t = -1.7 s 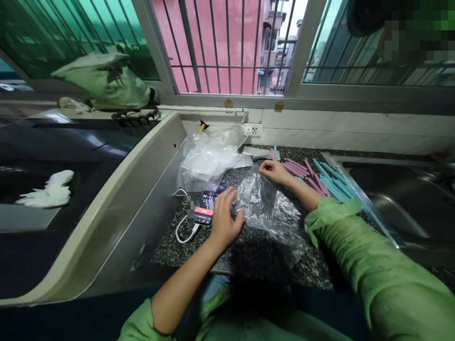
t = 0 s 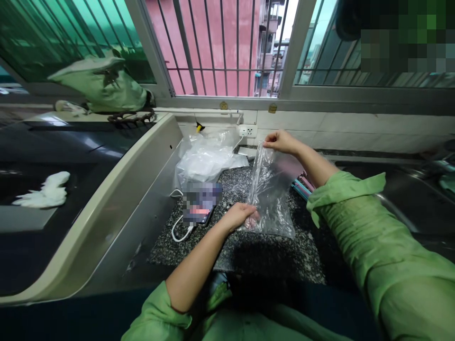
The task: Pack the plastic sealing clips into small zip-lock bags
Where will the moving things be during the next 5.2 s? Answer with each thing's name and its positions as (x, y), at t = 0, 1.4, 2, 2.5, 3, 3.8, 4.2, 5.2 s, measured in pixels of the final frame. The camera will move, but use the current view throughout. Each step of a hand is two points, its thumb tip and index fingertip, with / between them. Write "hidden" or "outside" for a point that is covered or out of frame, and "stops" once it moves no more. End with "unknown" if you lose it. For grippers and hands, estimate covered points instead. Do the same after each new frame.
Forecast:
clear plastic zip-lock bag: (270, 192) (263, 199) (270, 202) (277, 213) (266, 198) (266, 201) (267, 207) (265, 212)
left hand: (260, 206)/(258, 215) (241, 182)/(236, 182) (243, 190)/(247, 187) (262, 203)/(262, 199) (249, 188)/(247, 190) (250, 194)/(252, 191) (243, 197)/(250, 199) (251, 192)/(249, 193)
right hand: (259, 147)/(267, 148) (278, 192)/(280, 193) (294, 185)/(294, 186) (272, 186)/(272, 185) (298, 183)/(273, 189) (281, 198)/(283, 197) (288, 194)/(287, 196) (276, 210)/(273, 205)

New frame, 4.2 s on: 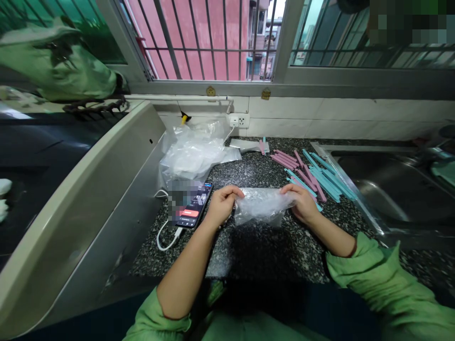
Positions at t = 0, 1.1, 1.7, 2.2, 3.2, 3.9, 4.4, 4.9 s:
clear plastic zip-lock bag: (262, 206) (259, 212) (255, 222) (259, 208) (268, 195) (257, 216) (248, 202) (244, 198)
left hand: (235, 196)/(243, 198) (243, 191)/(242, 192) (247, 194)/(246, 192) (252, 195)/(248, 201) (255, 198)/(254, 203) (251, 196)/(249, 208) (235, 186)/(232, 202) (228, 184)/(227, 199)
right hand: (284, 190)/(282, 192) (271, 209)/(268, 203) (256, 189)/(260, 194) (267, 179)/(267, 174) (270, 168)/(273, 172) (253, 186)/(257, 190) (260, 179)/(261, 184) (254, 188)/(259, 195)

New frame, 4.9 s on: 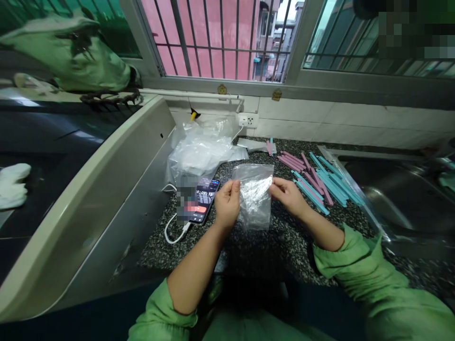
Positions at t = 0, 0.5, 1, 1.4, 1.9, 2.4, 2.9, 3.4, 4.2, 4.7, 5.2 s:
clear plastic zip-lock bag: (254, 196) (250, 193) (250, 192) (260, 198) (262, 200) (265, 206) (273, 197) (258, 211) stops
left hand: (239, 181)/(236, 197) (234, 180)/(234, 195) (234, 180)/(236, 193) (244, 184)/(244, 197) (247, 185)/(247, 198) (253, 189)/(251, 203) (264, 196)/(256, 208) (255, 189)/(254, 196) stops
right hand: (265, 187)/(268, 194) (260, 193)/(264, 198) (260, 212)/(271, 217) (267, 203)/(264, 202) (270, 199)/(271, 202) (280, 184)/(283, 188) (290, 174)/(293, 180) (272, 190)/(274, 194) (314, 189)/(315, 192) (307, 191)/(312, 191) (304, 193)/(309, 194)

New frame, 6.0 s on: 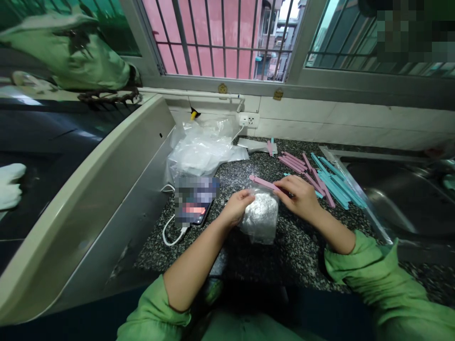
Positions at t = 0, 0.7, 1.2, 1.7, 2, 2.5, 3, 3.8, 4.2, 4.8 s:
clear plastic zip-lock bag: (260, 214) (257, 216) (259, 217) (259, 219) (259, 219) (260, 222) (261, 223) (261, 222) stops
pink sealing clip: (269, 186) (261, 195) (265, 198) (263, 197) (265, 197) (264, 198) (264, 198) (263, 196) stops
left hand: (259, 198)/(260, 195) (260, 194)/(261, 198) (256, 189)/(261, 198) unknown
right hand: (275, 190)/(273, 187) (269, 200)/(266, 195) (268, 201)/(266, 198) (269, 201)/(266, 198) (270, 201)/(266, 198) (269, 202)/(266, 200) (270, 202)/(267, 200) (270, 201)/(267, 199) (272, 199)/(268, 196) (279, 196)/(276, 193)

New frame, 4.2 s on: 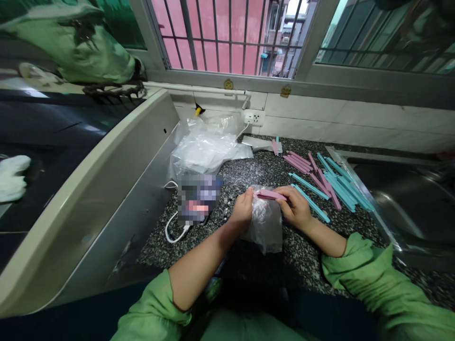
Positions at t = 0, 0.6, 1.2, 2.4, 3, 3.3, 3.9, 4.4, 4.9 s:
clear plastic zip-lock bag: (265, 221) (265, 220) (262, 216) (259, 212) (258, 210) (258, 210) (264, 210) (267, 213) (263, 210)
pink sealing clip: (270, 195) (272, 194) (278, 193) (288, 186) (285, 185) (285, 185) (292, 186) (290, 189) (287, 192)
left hand: (255, 184)/(260, 202) (252, 184)/(257, 201) (249, 182)/(255, 197) (241, 181)/(251, 191) (240, 181)/(249, 191) (238, 181)/(249, 191) (260, 189)/(259, 190) (265, 196)/(266, 197) (264, 192)/(264, 194)
right hand: (277, 199)/(273, 196) (284, 196)/(281, 193) (293, 192)/(291, 188) (301, 186)/(299, 183) (299, 183)/(297, 182) (296, 184)/(295, 182) (289, 185)/(290, 183) (283, 187)/(285, 186) (280, 190)/(281, 190)

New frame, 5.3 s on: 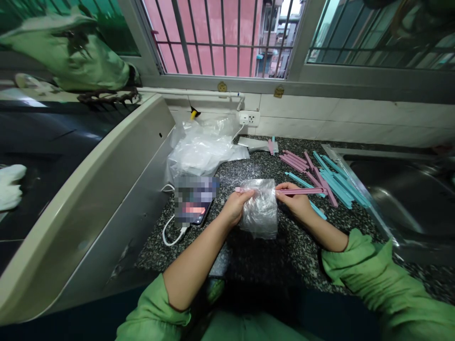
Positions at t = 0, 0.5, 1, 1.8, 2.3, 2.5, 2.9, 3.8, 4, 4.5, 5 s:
clear plastic zip-lock bag: (259, 208) (259, 207) (258, 210) (258, 212) (258, 212) (259, 212) (258, 212) (258, 211) (257, 211) (264, 198) (257, 211)
pink sealing clip: (280, 191) (279, 188) (275, 190) (266, 190) (262, 191) (260, 191) (260, 191) (263, 191) (264, 192) (269, 180) (261, 190)
left hand: (257, 190)/(259, 192) (256, 191)/(257, 190) (257, 192)/(257, 192) (257, 193)/(259, 191) (258, 193)/(259, 192) (259, 193)/(258, 192) (260, 194)/(258, 192) (255, 189)/(253, 192) (254, 189)/(253, 193) (262, 196)/(258, 202) (259, 191)/(257, 191)

